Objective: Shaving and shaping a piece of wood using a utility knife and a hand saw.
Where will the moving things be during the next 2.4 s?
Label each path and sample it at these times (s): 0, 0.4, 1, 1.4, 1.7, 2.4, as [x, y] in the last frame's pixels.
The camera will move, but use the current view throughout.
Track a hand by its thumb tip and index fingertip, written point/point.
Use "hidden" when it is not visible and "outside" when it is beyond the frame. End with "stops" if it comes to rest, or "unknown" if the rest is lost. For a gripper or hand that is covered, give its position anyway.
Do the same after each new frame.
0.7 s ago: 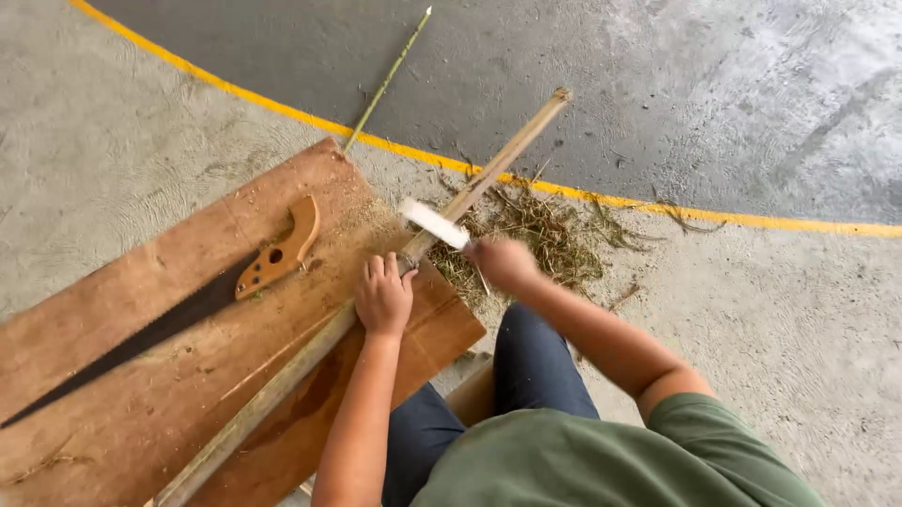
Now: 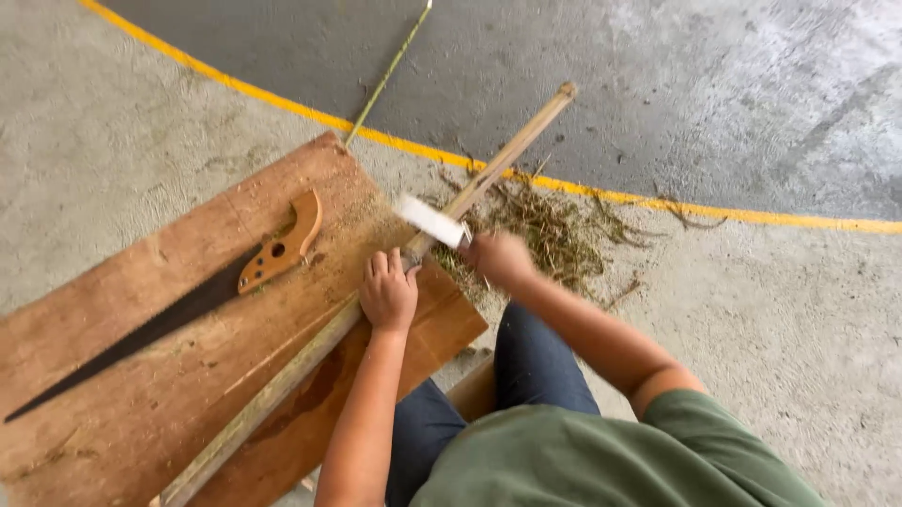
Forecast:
broad-bladed knife: [438, 225] [438, 238] [516, 159] [510, 156] [467, 210] [470, 210]
right hand: [466, 251]/[480, 257] [480, 242]/[488, 249] [533, 190]/[532, 207] [522, 187]/[530, 205] [522, 237]/[509, 229] [501, 231]/[512, 243]

